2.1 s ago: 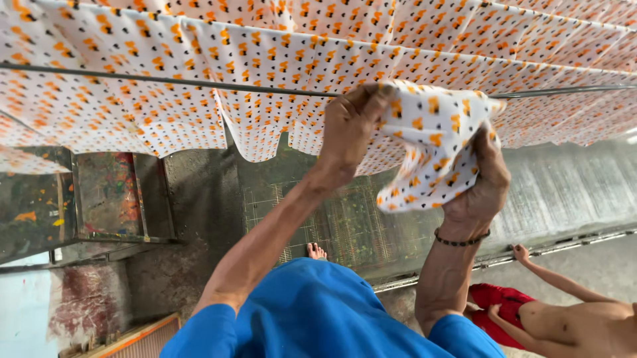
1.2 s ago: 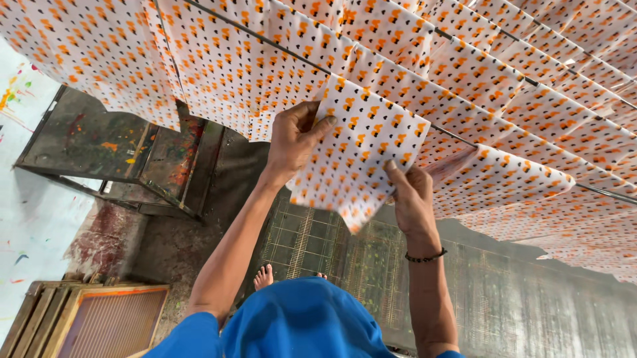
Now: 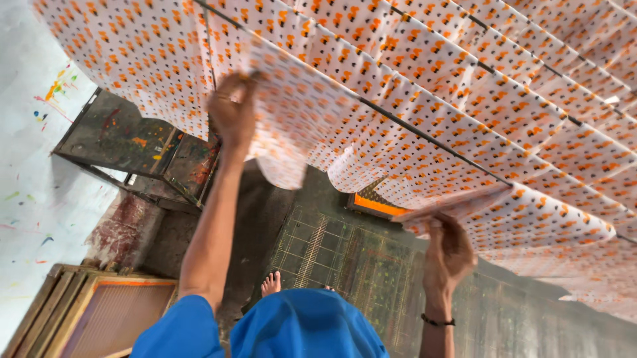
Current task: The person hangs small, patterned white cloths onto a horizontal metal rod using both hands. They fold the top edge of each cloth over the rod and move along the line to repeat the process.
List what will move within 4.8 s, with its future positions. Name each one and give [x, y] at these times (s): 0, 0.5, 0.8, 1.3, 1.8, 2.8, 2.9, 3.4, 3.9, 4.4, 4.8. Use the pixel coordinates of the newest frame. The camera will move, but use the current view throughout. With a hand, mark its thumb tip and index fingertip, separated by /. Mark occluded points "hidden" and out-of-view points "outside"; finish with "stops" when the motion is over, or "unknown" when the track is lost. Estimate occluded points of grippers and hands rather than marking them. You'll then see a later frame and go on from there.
white cloth with orange and black print: [294, 109] [254, 107] stops
white cloth with orange and black print: hidden hidden [526, 235] [509, 230] [510, 224] [533, 256] [538, 259] [538, 234] [438, 186] [409, 174] [413, 169]
left hand: [259, 75]/[262, 77] [353, 158]/[338, 142] [480, 265]/[484, 254] [512, 287]/[515, 276] [532, 292]/[523, 275] [548, 269]/[516, 238] [547, 264]/[520, 255] [549, 197]/[535, 208] [443, 134]/[431, 149] [390, 156]/[386, 150] [382, 151]/[380, 146]
right hand: [432, 224]/[439, 214] [533, 251]/[544, 250] [543, 266]/[546, 266] [517, 282]/[521, 280] [522, 278]/[525, 273] [571, 290]/[555, 278] [591, 299]/[570, 282] [590, 239]/[582, 246] [499, 191]/[494, 166] [459, 200]/[456, 195] [446, 190]/[445, 185]

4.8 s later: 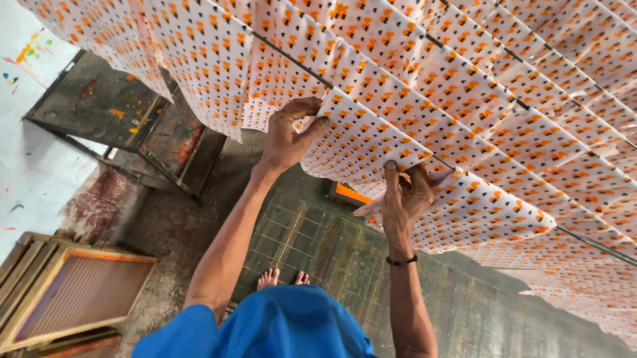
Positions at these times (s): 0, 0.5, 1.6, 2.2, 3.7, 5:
white cloth with orange and black print: [363, 144] [320, 132] [284, 113] stops
white cloth with orange and black print: hidden hidden hidden hidden [531, 239] [510, 233]
left hand: [327, 120]/[327, 115] [285, 105]/[286, 101] [298, 184]/[300, 174] [364, 255]/[369, 265] [561, 324]/[575, 308] [500, 278]/[496, 278]
right hand: [390, 164]/[391, 160] [349, 146]/[350, 152] [328, 172]/[329, 157] [483, 269]/[436, 212] [549, 327]/[576, 290] [505, 269]/[496, 247]

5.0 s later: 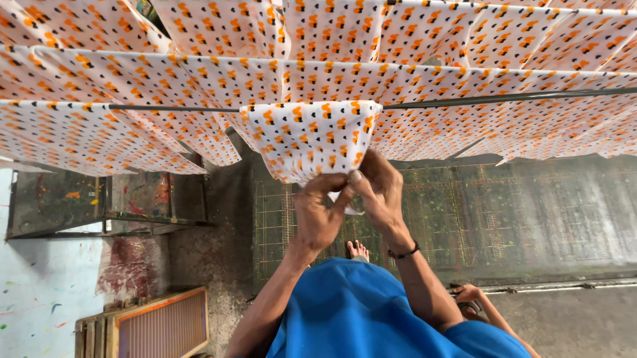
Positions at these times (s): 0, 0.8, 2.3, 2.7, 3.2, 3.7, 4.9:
white cloth with orange and black print: [314, 139] [325, 144] [201, 112] [202, 134] [208, 139] [216, 140] [228, 149]
stack of patterned white cloths: [309, 141] [309, 141] [309, 141] [309, 141] [309, 141] [309, 141] [368, 143]
left hand: [356, 183]/[354, 185] [253, 121]/[268, 125] unknown
right hand: [350, 172]/[347, 153] [374, 112]/[354, 110] [217, 74]/[217, 68] [214, 112]/[216, 104] [230, 135]/[233, 129] [350, 136]/[376, 135] [426, 140]/[430, 137]

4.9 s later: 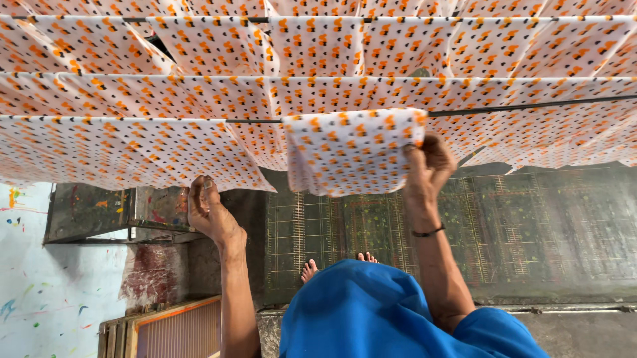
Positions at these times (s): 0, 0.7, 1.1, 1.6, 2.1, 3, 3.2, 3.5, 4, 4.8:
stack of patterned white cloths: [353, 151] outside outside stops
left hand: [209, 179]/[204, 178] [294, 182]/[287, 176] [370, 201]/[372, 197] [459, 268]/[449, 263] [562, 214]/[563, 200] outside outside outside outside outside
right hand: [407, 147]/[411, 144] outside [538, 211]/[543, 209] [445, 225]/[466, 218] [539, 209]/[527, 194] outside outside outside outside outside

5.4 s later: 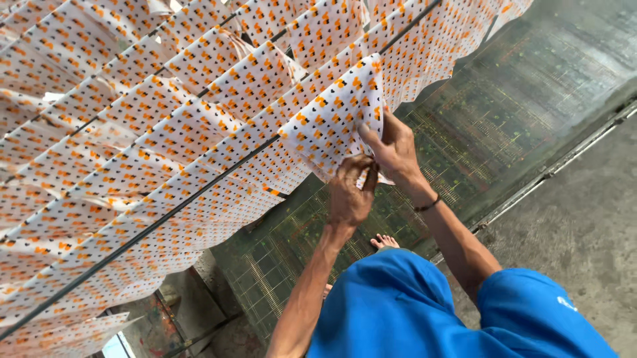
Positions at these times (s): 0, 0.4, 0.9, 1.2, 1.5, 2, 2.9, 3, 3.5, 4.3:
white cloth with orange and black print: [336, 119] [354, 127] [334, 117] [241, 157] [223, 209] [219, 201] [103, 293] [101, 295] [114, 318] [114, 318]
white cloth with orange and black print: hidden hidden hidden hidden hidden hidden hidden hidden [338, 106] [349, 119]
left hand: [375, 164]/[375, 161] [313, 164]/[318, 156] [242, 133]/[261, 129] [112, 183]/[126, 176] [94, 255]/[118, 257] [137, 252]/[143, 246] [1, 345]/[17, 340] [7, 346]/[23, 342] [199, 237]/[189, 234] [365, 146]/[350, 140]
right hand: [359, 125]/[362, 118] [382, 114]/[371, 113] [350, 71]/[341, 69] [230, 117]/[226, 115] [214, 187]/[209, 180] [198, 215]/[198, 208] [234, 215]/[234, 208] [241, 209]/[244, 201] [369, 102]/[378, 89] [374, 124]/[377, 120]

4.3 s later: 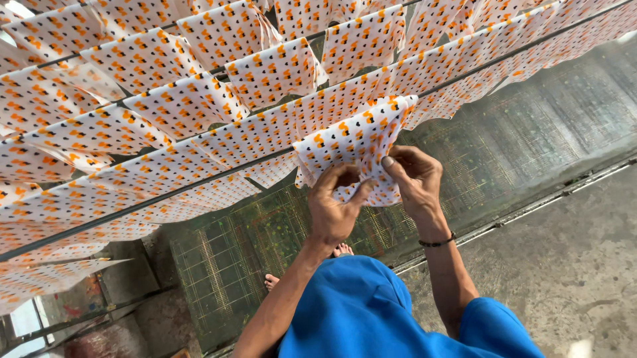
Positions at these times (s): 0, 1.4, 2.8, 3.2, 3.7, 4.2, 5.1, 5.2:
white cloth with orange and black print: [358, 144] [357, 149] [362, 147] [362, 143] [360, 148] [357, 146] [369, 167] [367, 173]
left hand: [371, 180]/[358, 169] [387, 173]/[384, 171] [362, 191]/[358, 182] [370, 197]/[362, 184] [362, 188]/[365, 184] [369, 194]/[368, 193] [327, 187]/[340, 187] [330, 200]/[317, 216]
right hand: [382, 157]/[386, 155] [385, 169]/[395, 161] [386, 171]/[384, 169] [381, 170]/[384, 171] [385, 174]/[382, 173] [376, 162]/[378, 171] [396, 133]/[376, 123] [396, 135]/[374, 123]

